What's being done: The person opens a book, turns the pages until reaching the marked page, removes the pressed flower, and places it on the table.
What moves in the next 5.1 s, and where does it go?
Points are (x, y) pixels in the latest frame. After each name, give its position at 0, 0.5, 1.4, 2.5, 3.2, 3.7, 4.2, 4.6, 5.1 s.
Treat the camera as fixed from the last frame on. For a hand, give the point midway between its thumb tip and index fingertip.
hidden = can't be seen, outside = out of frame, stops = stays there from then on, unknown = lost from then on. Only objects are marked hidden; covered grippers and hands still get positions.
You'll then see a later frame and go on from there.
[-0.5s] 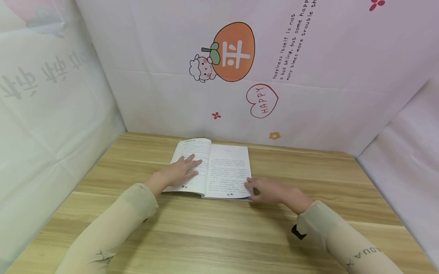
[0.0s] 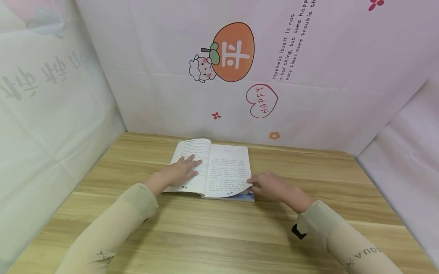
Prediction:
right hand: (252, 185) (249, 179) (233, 187) (218, 182) (206, 193) (202, 198) (217, 191) (233, 194) (244, 194)

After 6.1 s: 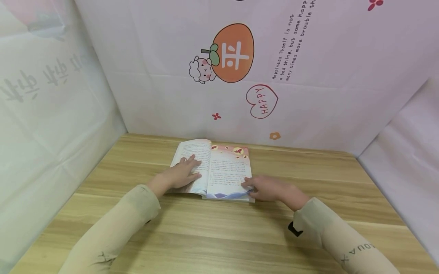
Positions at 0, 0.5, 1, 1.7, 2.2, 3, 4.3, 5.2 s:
right hand: (250, 190) (247, 180) (236, 174) (221, 185) (214, 189) (203, 197) (238, 196) (248, 191)

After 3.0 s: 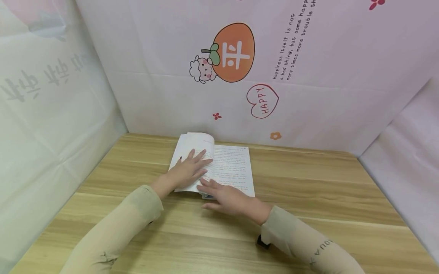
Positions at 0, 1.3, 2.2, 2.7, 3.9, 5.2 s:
right hand: (204, 197) (238, 195) (249, 191) (253, 181) (225, 176) (206, 190)

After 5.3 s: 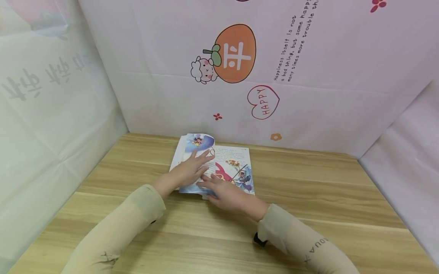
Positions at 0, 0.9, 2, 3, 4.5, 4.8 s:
left hand: (216, 162) (211, 163) (208, 168) unknown
right hand: (206, 190) (214, 188) (241, 170) (245, 174) (247, 173) (252, 170)

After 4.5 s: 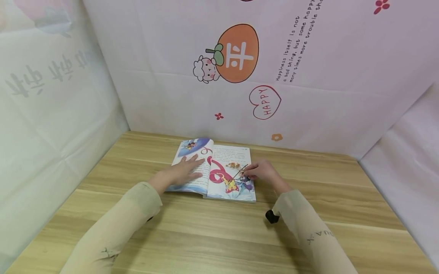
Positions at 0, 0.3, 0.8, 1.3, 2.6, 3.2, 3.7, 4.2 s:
pressed orange flower: (236, 167) (239, 162) (246, 157) (260, 158) (284, 164) (286, 166) stops
right hand: (248, 173) (253, 170) (261, 166) (272, 166) (296, 172) (297, 175) (298, 175) (298, 171)

